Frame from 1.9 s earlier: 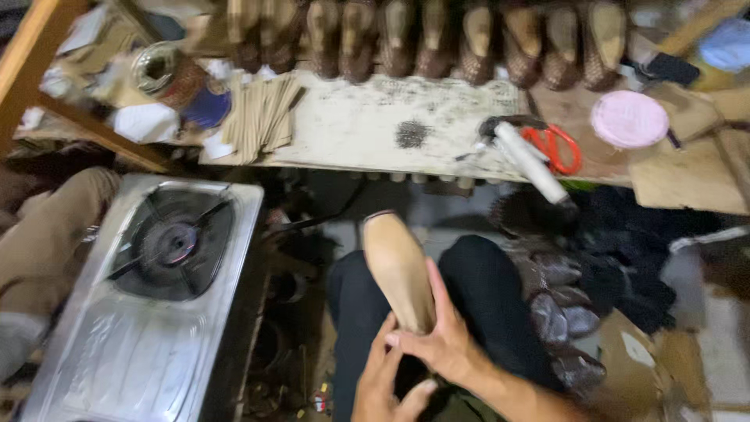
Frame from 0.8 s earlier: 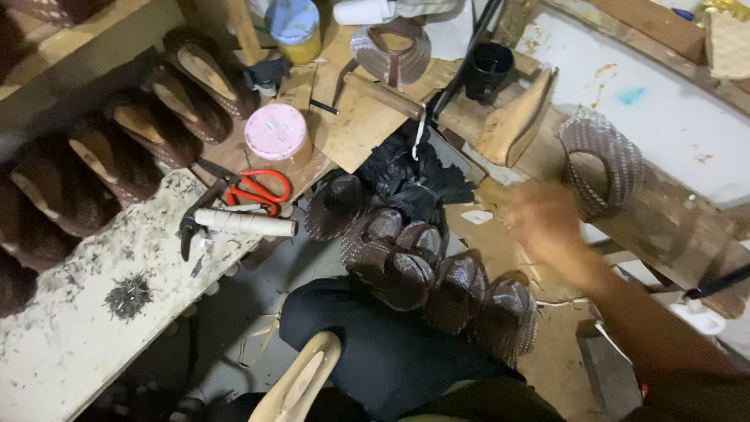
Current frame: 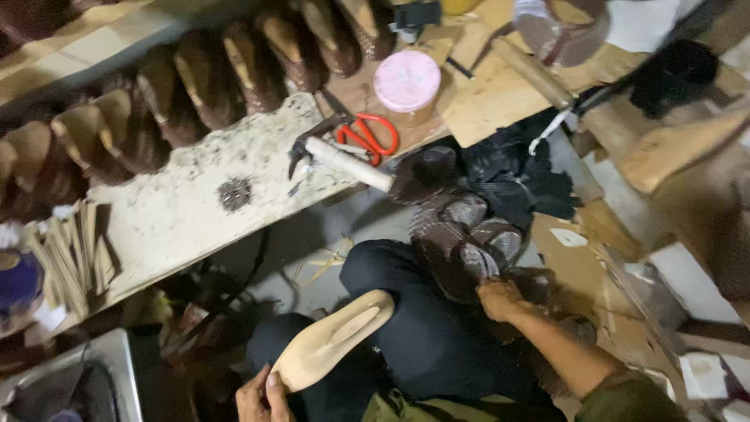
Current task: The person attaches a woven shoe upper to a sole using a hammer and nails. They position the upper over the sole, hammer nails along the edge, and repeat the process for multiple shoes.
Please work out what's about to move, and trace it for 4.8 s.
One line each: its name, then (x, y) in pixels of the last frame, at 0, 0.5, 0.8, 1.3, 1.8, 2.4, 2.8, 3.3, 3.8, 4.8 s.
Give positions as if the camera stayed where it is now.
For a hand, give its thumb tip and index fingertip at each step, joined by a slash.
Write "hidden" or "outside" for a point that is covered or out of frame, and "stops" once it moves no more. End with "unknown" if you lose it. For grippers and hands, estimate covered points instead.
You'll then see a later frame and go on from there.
brown woven shoe upper: (463, 267) (462, 262) (470, 264) (417, 302) (523, 148) (325, 312) (244, 367) outside outside (321, 357)
brown woven shoe upper: hidden hidden (462, 255) (399, 312) (180, 301) (156, 233) stops
left hand: (269, 364)/(264, 358) (273, 362)/(270, 360) (265, 370)/(258, 364) (346, 324)/(370, 349) (172, 351)/(171, 349) (273, 328)/(274, 294) (205, 421)/(172, 402) outside/(281, 403) outside (281, 386)/(290, 386)
right hand: (473, 289)/(473, 274) (469, 304)/(461, 293) (472, 262)/(469, 256) (501, 319)/(498, 280) (513, 222)/(515, 198) (413, 346)/(400, 329) (335, 338)/(334, 324) outside (224, 386)/(209, 378) (390, 324)/(373, 304)

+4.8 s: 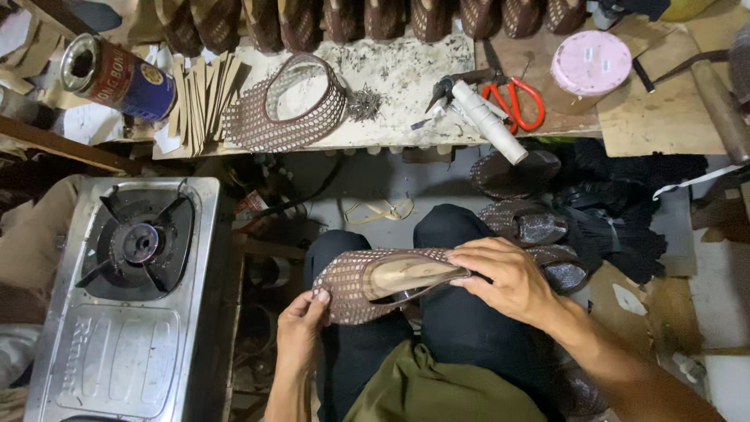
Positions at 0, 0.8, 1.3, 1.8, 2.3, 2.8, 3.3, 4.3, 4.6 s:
wooden shoe last: (404, 279) (399, 277) (389, 287) (399, 298) (394, 302) (407, 293) (414, 284) (381, 320) (390, 327)
brown woven shoe upper: (381, 284) (382, 278) (380, 280) (388, 286) (387, 295) (396, 287) (399, 288) (387, 308) (385, 294)
left hand: (326, 292)/(332, 297) (321, 283)/(321, 290) (308, 307)/(312, 307) (316, 308)/(318, 309) (311, 304)/(318, 308) (324, 272)/(332, 284) (331, 281)/(342, 280) (355, 324)/(342, 274) (377, 296)/(378, 269)
right hand: (461, 285)/(454, 260) (463, 282)/(457, 252) (457, 281)/(451, 234) (477, 294)/(466, 254) (479, 297)/(467, 283) (496, 317)/(482, 275) (489, 297)/(483, 268) (420, 357)/(424, 317) (397, 324)/(397, 287)

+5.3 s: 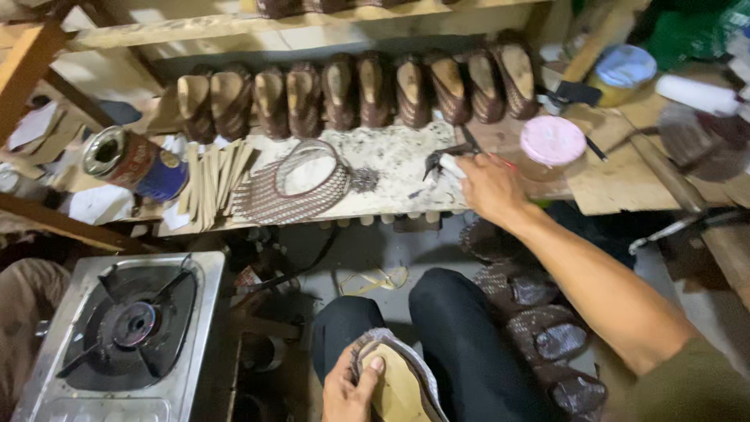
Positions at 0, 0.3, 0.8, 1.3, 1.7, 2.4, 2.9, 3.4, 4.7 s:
wooden shoe last: (396, 389) (401, 386) (406, 383) (409, 401) (430, 410) outside outside outside (369, 387)
brown woven shoe upper: (396, 369) (400, 366) (405, 368) (409, 392) (429, 404) outside outside outside (352, 390)
hammer with white handle: (455, 166) (459, 145) (482, 158) stops
lasting pliers with white-wrapped handles: (445, 178) (445, 178) (441, 166) (441, 206) (457, 377) (451, 395) (462, 409) (471, 416) hidden
left hand: (376, 360)/(375, 340) (383, 359)/(382, 339) (392, 355)/(391, 335) (388, 360)/(388, 341) (421, 369)/(420, 345) (427, 399)/(418, 358) (417, 374)/(417, 367) (416, 408)/(408, 359) (333, 402)/(336, 369)
right hand: (461, 181)/(458, 159) (464, 154)/(459, 144) (444, 183)/(453, 166) (444, 228)/(456, 218) (473, 392)/(470, 396) (458, 401)/(467, 393) (467, 417)/outside outside/(476, 408) outside/(441, 387)

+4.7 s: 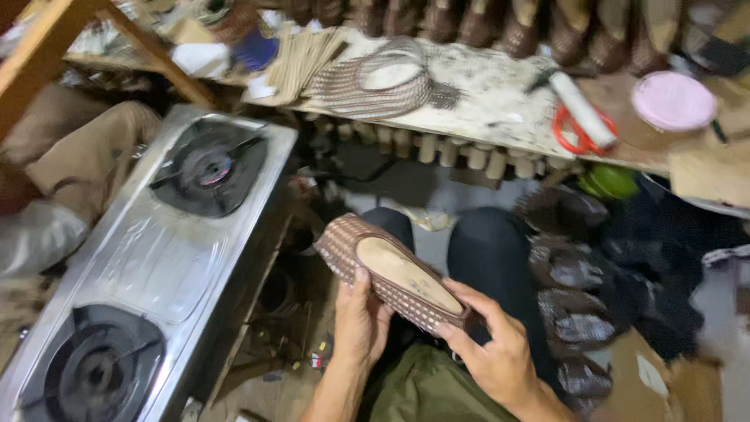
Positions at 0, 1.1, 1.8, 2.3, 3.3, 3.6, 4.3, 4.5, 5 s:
wooden shoe last: (396, 272) (435, 267) (438, 365) (446, 349) (451, 385) (454, 383) (459, 371) (446, 304) (448, 246)
brown woven shoe upper: (381, 270) (429, 268) (433, 330) (441, 320) (449, 349) (452, 344) (454, 338) (432, 286) (448, 244)
lasting pliers with white-wrapped handles: hidden hidden (509, 379) (509, 379) (509, 379) (509, 379) (509, 379) (498, 372) (516, 322)
left hand: (362, 272)/(370, 252) (423, 308)/(435, 296) (392, 322)/(389, 325) (402, 298)/(402, 303) (410, 324)/(419, 322) (411, 327)/(414, 328) (417, 319)/(491, 329) (400, 271)/(434, 247) (471, 275)/(457, 245)
right hand: (448, 328)/(463, 292) (439, 276)/(435, 270) (486, 322)/(483, 321) (482, 300)/(479, 307) (497, 335)/(494, 333) (501, 332)/(498, 333) (495, 318)/(480, 293) (489, 357)/(502, 337) (505, 350)/(510, 319)

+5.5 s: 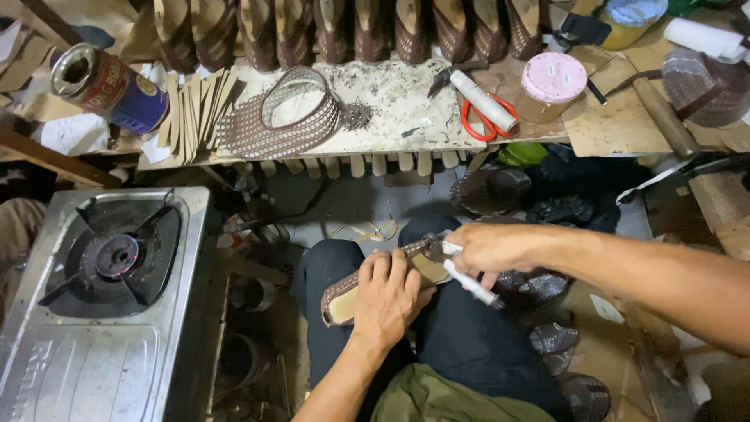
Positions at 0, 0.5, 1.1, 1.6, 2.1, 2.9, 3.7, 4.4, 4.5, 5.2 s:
wooden shoe last: (387, 284) (390, 279) (391, 278) (392, 279) (394, 270) (379, 273) (381, 272) (383, 273) (384, 274) (393, 279)
brown woven shoe upper: (387, 279) (390, 273) (391, 272) (391, 274) (405, 262) (391, 273) stops
lasting pliers with white-wrapped handles: (459, 265) (451, 261) (462, 265) (444, 279) (491, 292) (397, 341) (398, 339) (385, 329) (386, 326) (395, 336)
left hand: (430, 291)/(411, 267) (432, 291)/(422, 259) (431, 292)/(417, 264) (428, 293)/(419, 268) (441, 251)/(425, 234) (361, 338)/(351, 317) (358, 330)/(356, 306) (356, 328)/(351, 302) (353, 328)/(350, 301) (363, 306)/(357, 283)
right hand: (456, 269)/(452, 272) (461, 278)/(464, 276) (452, 273)/(457, 286) (445, 276)/(448, 283) (477, 291)/(464, 294) (407, 351)/(396, 337) (408, 347)/(394, 325) (390, 332)/(382, 310) (396, 333)/(388, 314) (411, 348)/(410, 336)

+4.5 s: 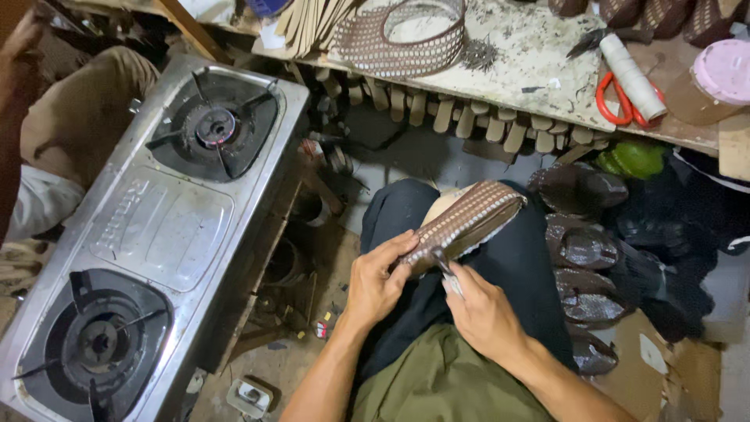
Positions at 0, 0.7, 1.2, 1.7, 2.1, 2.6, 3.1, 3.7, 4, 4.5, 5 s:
wooden shoe last: (455, 225) (463, 233) (455, 236) (480, 277) (466, 269) (452, 281) (503, 279) (501, 284) stops
brown woven shoe upper: (463, 224) (466, 223) (452, 224) (468, 285) (452, 254) (453, 277) (508, 274) (501, 286) (504, 290) (507, 290) (500, 291)
lasting pliers with white-wrapped handles: (448, 271) (460, 279) (511, 271) (584, 281) (534, 359) (530, 286) (551, 272) (548, 273) (554, 283) (564, 278) (551, 283)
left hand: (406, 265)/(413, 239) (425, 248)/(424, 225) (408, 265)/(404, 234) (405, 259)/(393, 214) (381, 250)/(411, 229) (458, 247)/(448, 213) (523, 276)/(511, 218) (529, 287)/(521, 226) (531, 282)/(526, 232) (530, 277)/(522, 230) (527, 256)/(523, 221)
right hand: (448, 284)/(446, 264) (466, 299)/(466, 289) (505, 280)/(501, 289) (539, 300)/(542, 280) (524, 327)/(535, 313) (518, 297)/(510, 293) (571, 297)/(545, 262) (556, 297)/(548, 257) (571, 307)/(558, 263) (571, 303)/(555, 271) (549, 300)/(551, 264)

